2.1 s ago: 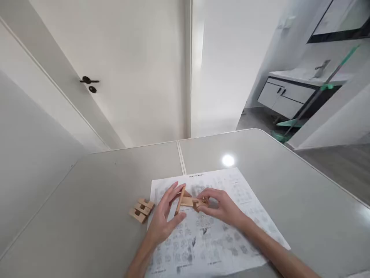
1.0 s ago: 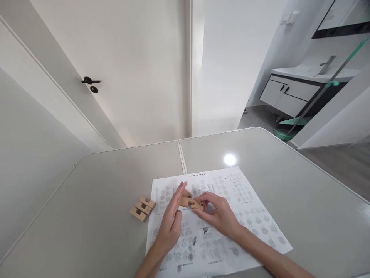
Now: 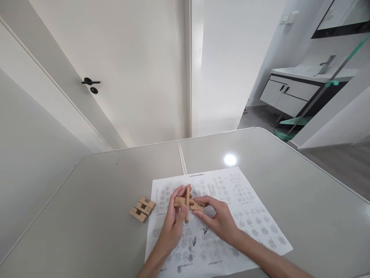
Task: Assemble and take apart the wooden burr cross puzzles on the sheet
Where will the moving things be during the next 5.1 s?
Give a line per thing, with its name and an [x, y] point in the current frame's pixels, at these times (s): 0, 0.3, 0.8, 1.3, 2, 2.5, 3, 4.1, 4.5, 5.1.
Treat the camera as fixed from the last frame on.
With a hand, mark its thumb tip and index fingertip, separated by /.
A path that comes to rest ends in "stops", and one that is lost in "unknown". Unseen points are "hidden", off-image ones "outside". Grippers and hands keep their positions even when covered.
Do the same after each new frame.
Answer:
left hand: [182, 202]/[183, 185] [174, 196]/[182, 186] [173, 193]/[188, 190] [184, 202]/[189, 195] [184, 201]/[190, 207] [186, 203]/[189, 205] [188, 206]/[190, 207] [188, 206]/[188, 205] [188, 206]/[188, 205] [187, 203]/[189, 204]

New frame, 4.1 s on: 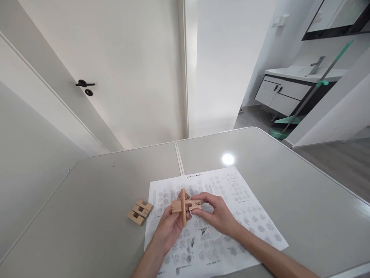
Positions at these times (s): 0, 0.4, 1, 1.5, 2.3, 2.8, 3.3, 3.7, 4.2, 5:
dark wooden slotted puzzle piece: [183, 207] [184, 207] [185, 204] [193, 194] [185, 203] [185, 203] [172, 199] [174, 200] [177, 200] [179, 201]
dark wooden engraved puzzle piece: [187, 205] [188, 205] [189, 203] [189, 193] [189, 205] [189, 205] [179, 202] [179, 206] [182, 208] [183, 211]
dark wooden notched puzzle piece: [187, 196] [187, 196] [187, 196] [187, 196] [187, 196] [187, 196] [189, 201] [189, 202] [195, 190] [198, 191]
left hand: [186, 209]/[186, 207] [186, 208]/[186, 207] [184, 205]/[187, 206] [184, 203]/[180, 193] [183, 200]/[191, 202] [182, 200]/[190, 200] [168, 196]/[178, 195] [167, 195]/[177, 192] [171, 197]/[181, 196] [173, 197]/[182, 199]
right hand: [193, 212]/[191, 201] [193, 211]/[191, 200] [195, 209]/[192, 199] [201, 193]/[198, 192] [196, 203]/[199, 212] [196, 204]/[198, 212] [194, 209]/[193, 202] [196, 204]/[196, 204] [202, 189]/[201, 189] [205, 187]/[200, 189]

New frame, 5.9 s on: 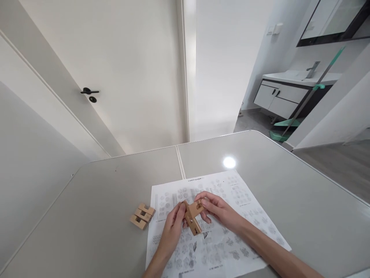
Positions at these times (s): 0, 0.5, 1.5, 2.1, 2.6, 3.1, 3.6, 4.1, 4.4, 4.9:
dark wooden slotted puzzle piece: [187, 212] [187, 210] [188, 219] [187, 223] [191, 230] [212, 174] [223, 172] stops
dark wooden engraved puzzle piece: [193, 222] [192, 222] [191, 238] [185, 244] [185, 239] [211, 171] [223, 170] stops
dark wooden notched puzzle piece: [197, 208] [195, 211] [187, 228] [183, 235] [182, 231] [211, 176] [223, 173] stops
left hand: [185, 204]/[192, 211] [184, 205]/[190, 210] [183, 209]/[190, 203] [185, 213]/[191, 216] [183, 206]/[194, 212] [175, 196]/[187, 201] [177, 197]/[186, 202] [176, 197]/[186, 203] [177, 198]/[185, 202] [185, 203]/[193, 213]
right hand: [202, 201]/[195, 205] [200, 203]/[194, 204] [195, 219]/[194, 221] [194, 229]/[196, 229] [195, 237]/[192, 249] [212, 179]/[209, 185] [220, 173]/[219, 176] [223, 173]/[223, 175] [224, 172]/[222, 175] [207, 184]/[208, 192]

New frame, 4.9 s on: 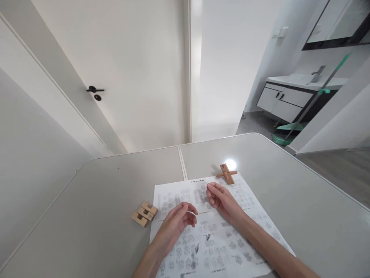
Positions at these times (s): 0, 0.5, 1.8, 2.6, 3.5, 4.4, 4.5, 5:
light wooden notched block: [149, 208] [149, 208] [156, 204] [196, 204] [197, 198] [193, 208] stops
light wooden notched block: [145, 214] [145, 214] [153, 209] [193, 208] [192, 211] stops
light wooden notched block: [139, 219] [139, 219] [148, 214] [189, 211] [184, 203] [193, 212] stops
left hand: [187, 203]/[195, 213] [153, 219]/[138, 205] [161, 209]/[152, 198] [202, 216]/[195, 197] [190, 212]/[183, 191] [199, 222]/[193, 198] stops
right hand: [209, 185]/[210, 193] [201, 195]/[204, 202] [200, 197]/[202, 204] [198, 211]/[195, 200] [203, 201]/[199, 194] [201, 209]/[194, 207] [200, 210]/[196, 204] [200, 211]/[200, 207]

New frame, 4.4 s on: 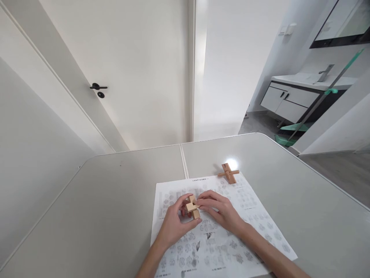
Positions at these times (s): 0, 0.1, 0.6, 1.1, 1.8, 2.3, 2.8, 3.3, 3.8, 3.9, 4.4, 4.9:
light wooden notched block: [194, 206] [194, 206] [195, 207] [195, 208] [195, 205] [202, 194] [200, 196] [199, 199] [195, 199] [196, 194] [198, 193] [192, 197]
light wooden notched block: [193, 209] [193, 209] [193, 209] [193, 209] [193, 209] [193, 209] [193, 209] [193, 208] [183, 191] [182, 191] [188, 198] [191, 195]
light wooden notched block: [194, 210] [194, 210] [195, 210] [196, 211] [193, 207] [182, 198] [178, 198] [175, 195] stops
left hand: [200, 219]/[194, 196] [199, 220]/[194, 196] [200, 221]/[195, 197] [201, 222]/[196, 198] [199, 216]/[192, 194] [189, 204]/[179, 187] [184, 204]/[174, 188] [189, 203]/[195, 200] [178, 194]/[185, 189] [178, 194]/[184, 189] [187, 198]/[190, 195] [191, 200]/[196, 196]
right hand: [203, 207]/[195, 205] [201, 208]/[197, 202] [201, 209]/[201, 205] [201, 211]/[204, 207] [202, 208]/[202, 205] [207, 195]/[205, 194] [205, 198]/[204, 196] [201, 205]/[201, 197] [200, 207]/[198, 204] [202, 204]/[199, 199] [206, 200]/[201, 190] [203, 207]/[192, 200]

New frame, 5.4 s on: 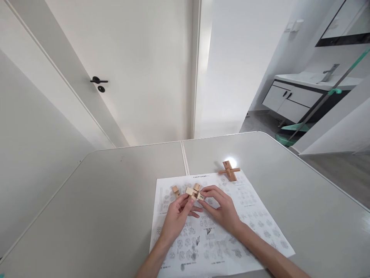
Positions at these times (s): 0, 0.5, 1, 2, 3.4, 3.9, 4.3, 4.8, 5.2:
light wooden notched block: [195, 194] [195, 194] [194, 193] [192, 195] [200, 206] [183, 193] [180, 190] [191, 196] [197, 201]
light wooden notched block: [195, 191] [196, 191] [194, 189] [196, 192] [195, 202] [179, 190] [176, 188] [188, 193] [194, 197]
light wooden notched block: [176, 191] [176, 191] [176, 191] [176, 191] [176, 191] [185, 197] [192, 201] [199, 195] [202, 198]
left hand: [195, 197]/[198, 194] [195, 197]/[199, 196] [192, 196]/[196, 193] [192, 195]/[195, 197] [208, 217]/[198, 195] [185, 193]/[181, 185] [186, 194]/[178, 183] [199, 204]/[187, 185] [202, 210]/[196, 189]
right hand: [202, 200]/[200, 198] [205, 201]/[201, 200] [204, 200]/[199, 199] [201, 197]/[201, 199] [202, 195]/[205, 211] [197, 204]/[198, 200] [196, 205]/[193, 202] [205, 191]/[200, 190] [203, 200]/[194, 190]

